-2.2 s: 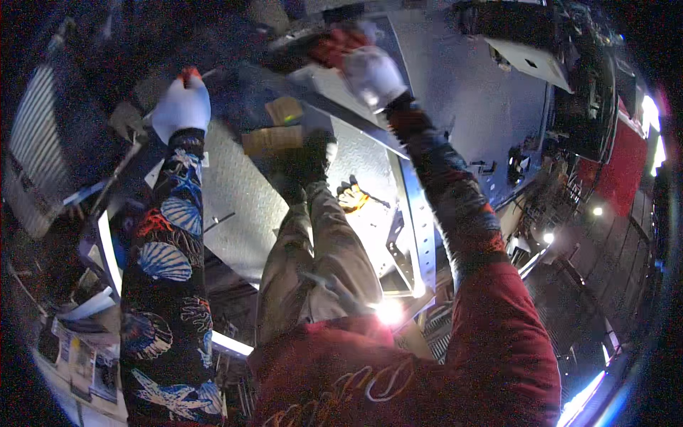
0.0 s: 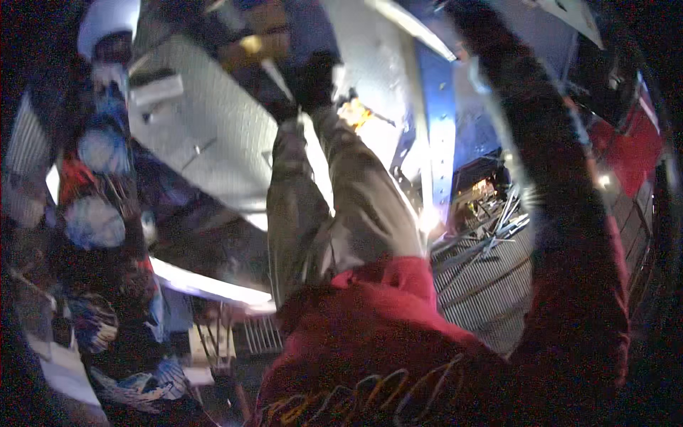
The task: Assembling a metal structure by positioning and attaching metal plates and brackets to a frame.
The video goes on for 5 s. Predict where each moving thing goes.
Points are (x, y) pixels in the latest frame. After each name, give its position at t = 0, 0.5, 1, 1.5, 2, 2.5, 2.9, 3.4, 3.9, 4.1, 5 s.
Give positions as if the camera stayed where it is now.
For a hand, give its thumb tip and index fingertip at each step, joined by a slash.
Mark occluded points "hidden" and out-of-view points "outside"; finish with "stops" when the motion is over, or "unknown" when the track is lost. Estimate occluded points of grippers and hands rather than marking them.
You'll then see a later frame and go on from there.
dark sandpaper sheet: hidden outside outside outside outside outside outside hidden hidden hidden (532, 20)
right hand: outside outside outside outside outside outside outside outside (417, 25)/(420, 29) (412, 40)/(414, 40) (530, 11)/(525, 9)

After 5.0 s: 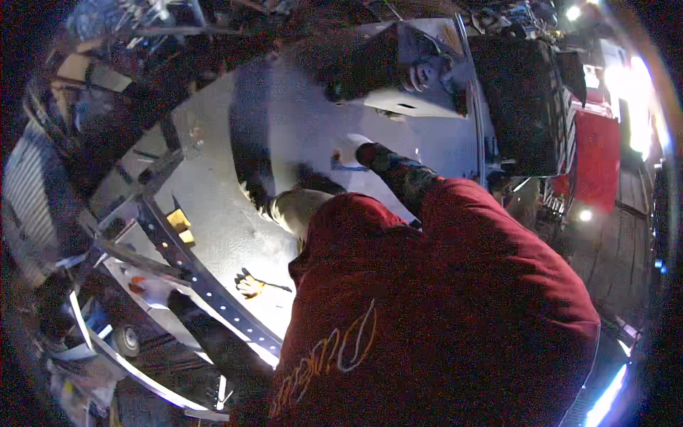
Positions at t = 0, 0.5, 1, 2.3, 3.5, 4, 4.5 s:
dark sandpaper sheet: (346, 164) (418, 131) (426, 96) (390, 135) (254, 102) (278, 63) (286, 72)
left hand: (141, 272)/(134, 277) (300, 298)/(296, 297) (314, 245)/(304, 241) (358, 168)/(352, 150) (175, 268)/(175, 267) (162, 226)/(164, 233) (162, 221)/(164, 226)
right hand: (338, 159)/(338, 157) (419, 129)/(419, 127) (422, 101)/(422, 103) (397, 121)/(386, 128) (246, 97)/(243, 90) (263, 56)/(266, 54) (274, 66)/(277, 58)

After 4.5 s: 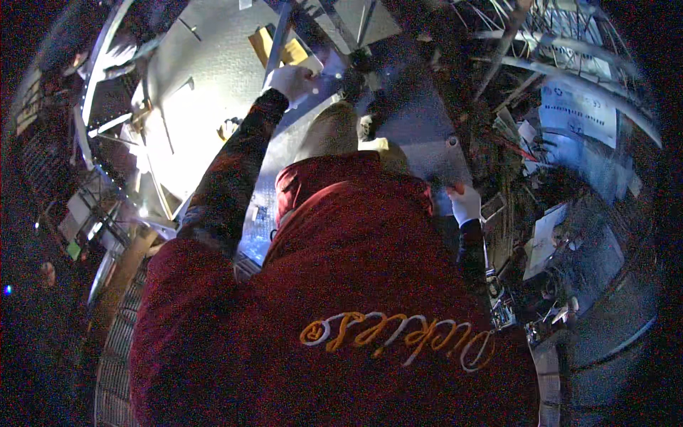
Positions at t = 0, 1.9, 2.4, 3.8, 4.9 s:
dark sandpaper sheet: (446, 199) (434, 198) (432, 206) (433, 201) (458, 145)
left hand: (312, 80)/(303, 79) (329, 77)/(331, 80) (323, 88)/(322, 90) (312, 67)/(310, 70) (294, 128)/(288, 114)
right hand: (451, 190)/(458, 191) (437, 205)/(446, 201) (438, 198)/(444, 195) (437, 195)/(440, 190) (461, 148)/(464, 145)

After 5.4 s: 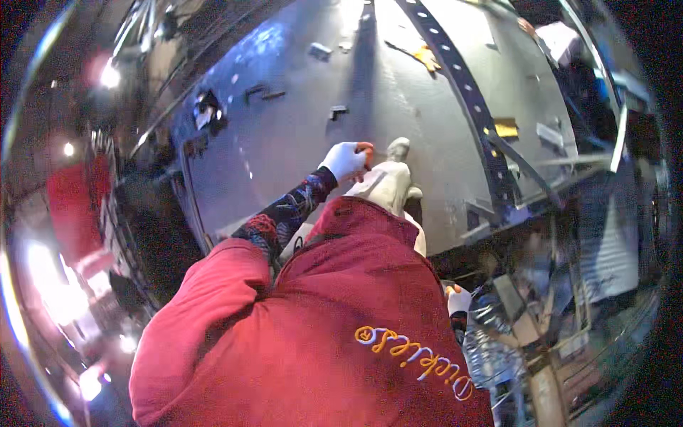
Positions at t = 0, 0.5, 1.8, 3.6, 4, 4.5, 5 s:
dark sandpaper sheet: (448, 286) (471, 245) (386, 147) hidden (529, 23) (420, 180) (429, 216)
left hand: (368, 156)/(374, 149) (304, 165)/(308, 161) (249, 252)/(250, 256) (285, 325)/(300, 323) (206, 320)/(226, 309) (80, 305)/(110, 319) (40, 324)/(74, 363)
right hand: (450, 287)/(450, 287) (472, 253)/(476, 249) (389, 138)/(398, 131) unknown

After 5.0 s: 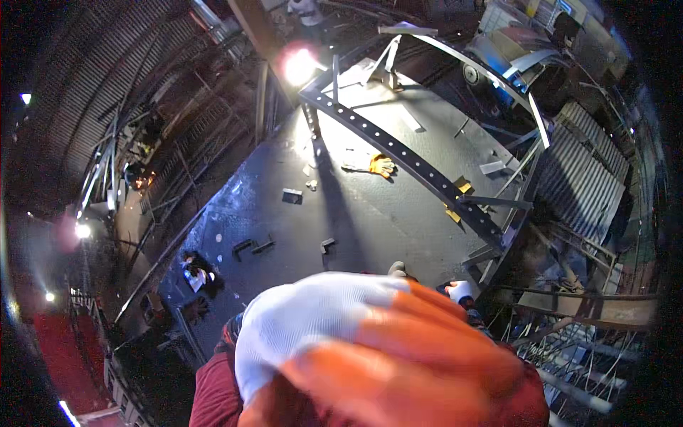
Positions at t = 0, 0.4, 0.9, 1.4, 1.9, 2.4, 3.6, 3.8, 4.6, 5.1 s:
dark sandpaper sheet: (446, 288) (454, 282) (437, 224) (431, 245) (477, 275) (496, 255) (513, 237) (489, 257) (487, 259) (501, 249)
left hand: outside/(443, 392) (461, 200)/(473, 177) (423, 211)/(421, 211) (428, 226)/(430, 222) (424, 192)/(422, 191) (438, 180)/(434, 177) stops
right hand: (444, 290)/(450, 285) (453, 276)/(457, 273) (439, 216)/(438, 212) (435, 243)/(436, 240) (485, 276)/(483, 279) (488, 256)/(496, 250) (501, 242)/(508, 237) (485, 255)/(493, 248) (483, 259)/(492, 253) (493, 252)/(503, 247)

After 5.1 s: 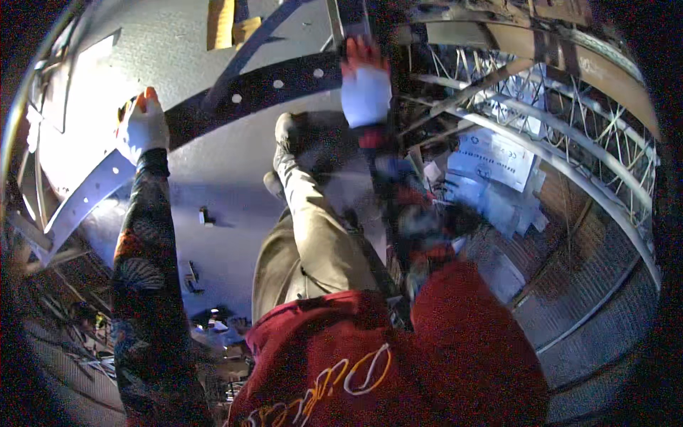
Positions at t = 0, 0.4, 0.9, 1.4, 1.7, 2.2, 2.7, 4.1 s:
dark sandpaper sheet: (357, 51) (360, 69) (358, 38) (362, 30) (368, 36) (357, 29) (354, 22) (348, 20)
left hand: (156, 89)/(150, 96) (156, 91)/(150, 97) (157, 89)/(154, 92) (162, 84)/(158, 90) (157, 86)/(156, 92) (157, 87)/(151, 96) (275, 341)/(300, 294) (312, 412)/(332, 401)
right hand: (348, 67)/(357, 46) (350, 76)/(354, 54) (344, 60)/(346, 44) (353, 48)/(358, 36) (351, 55)/(357, 45) (344, 42)/(349, 49) (346, 36)/(349, 25) (339, 31)/(344, 17)

